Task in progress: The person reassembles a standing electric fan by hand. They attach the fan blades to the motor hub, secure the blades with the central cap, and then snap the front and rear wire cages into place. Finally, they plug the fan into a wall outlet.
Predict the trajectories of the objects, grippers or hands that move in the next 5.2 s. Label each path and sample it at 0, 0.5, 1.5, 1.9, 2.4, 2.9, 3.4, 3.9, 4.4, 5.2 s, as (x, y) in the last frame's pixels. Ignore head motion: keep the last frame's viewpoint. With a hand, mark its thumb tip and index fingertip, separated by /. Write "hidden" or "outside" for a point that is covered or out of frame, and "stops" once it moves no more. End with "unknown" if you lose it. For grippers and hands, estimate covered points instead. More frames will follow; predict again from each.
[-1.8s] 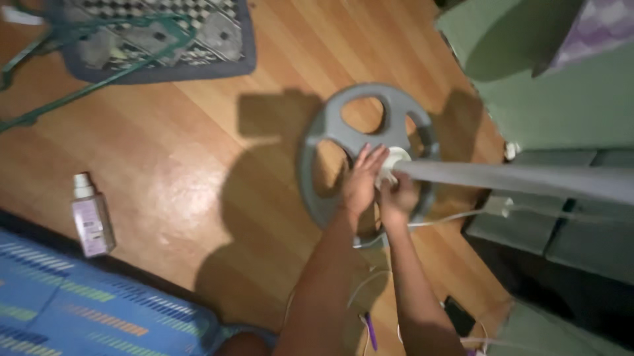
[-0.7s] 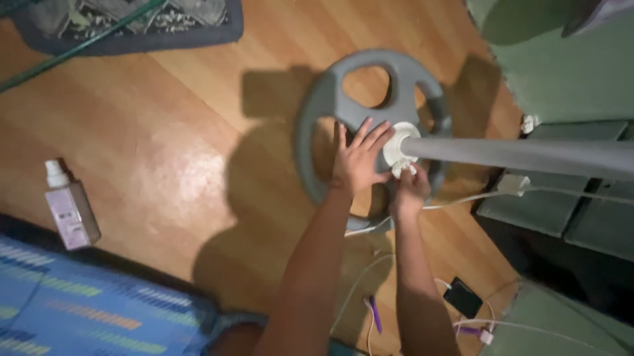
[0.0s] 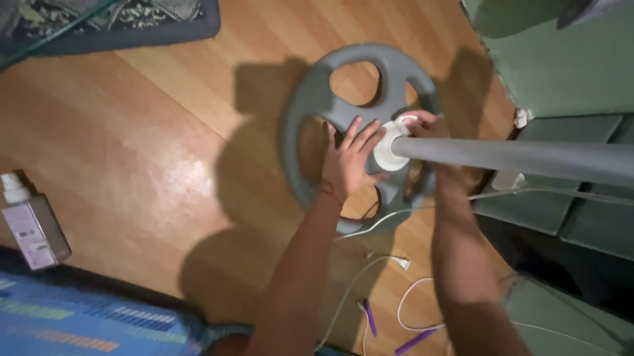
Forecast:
small white wipe: (404, 123) hidden hidden hidden hidden (333, 103) (356, 119) (360, 164) (359, 169) (419, 223)
left hand: (384, 178)/(382, 130) (386, 178)/(384, 131) (385, 169)/(368, 122) (356, 161)/(370, 120) (372, 163)/(369, 119) (348, 198)/(355, 176) (350, 194)/(355, 176) (302, 179)/(300, 158) (305, 167)/(292, 136) (320, 171)/(307, 138)
right hand: (405, 121)/(402, 120) (413, 136)/(415, 134) (394, 125)/(395, 124) (381, 157)/(379, 151) (382, 136)/(385, 127) (348, 107)/(346, 95) (373, 127)/(369, 113) (379, 157)/(375, 157) (364, 173)/(368, 160) (414, 219)/(415, 216)

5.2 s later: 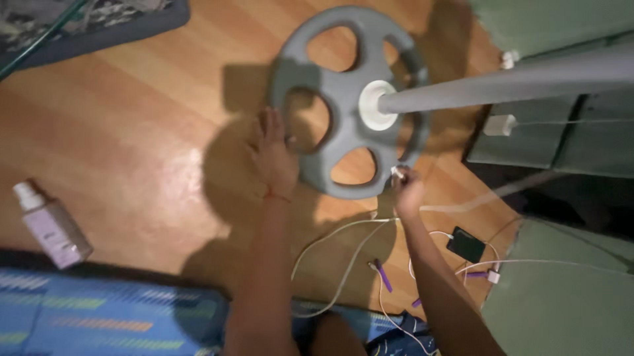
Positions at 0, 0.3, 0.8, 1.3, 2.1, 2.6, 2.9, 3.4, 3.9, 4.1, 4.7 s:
small white wipe: (397, 173) (396, 139) (392, 69) outside (383, 12) (358, 174) (203, 186) (99, 197) stops
white fan power cord with plug: (342, 228) (342, 228) (342, 228) (342, 228) (342, 228) (342, 228) (342, 228) (342, 228) (390, 314) (450, 305) (540, 269)
left hand: (296, 139)/(277, 109) (332, 141)/(277, 109) (317, 126)/(281, 108) (315, 120)/(279, 106) (307, 124)/(275, 109) (279, 148)/(254, 122) (179, 254)/(169, 239) (298, 295)/(297, 269) outside/(352, 355) (400, 343)/(397, 339) (540, 308)/(543, 296)
right hand: (398, 176)/(399, 172) (413, 104)/(418, 96) (404, 81)/(403, 74) (375, 4)/outside (395, 29)/(389, 14) (357, 179)/(363, 172) (213, 181)/(212, 169) (338, 276)/(338, 273) (505, 289)/(492, 295) (602, 333)/(594, 328) outside

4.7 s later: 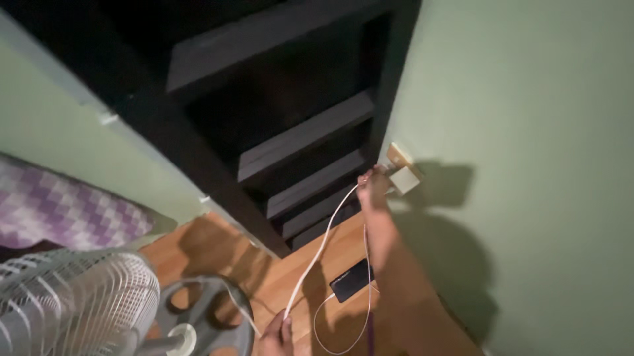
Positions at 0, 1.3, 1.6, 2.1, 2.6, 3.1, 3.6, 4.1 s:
white fan power cord with plug: (317, 257) (331, 274) (332, 305) (338, 276) stops
left hand: (288, 319)/(285, 309) (297, 330)/(298, 323) outside/(290, 353) outside outside outside outside outside
right hand: (380, 162)/(377, 165) (375, 164)/(383, 163) (308, 232)/(310, 221) outside outside outside outside outside

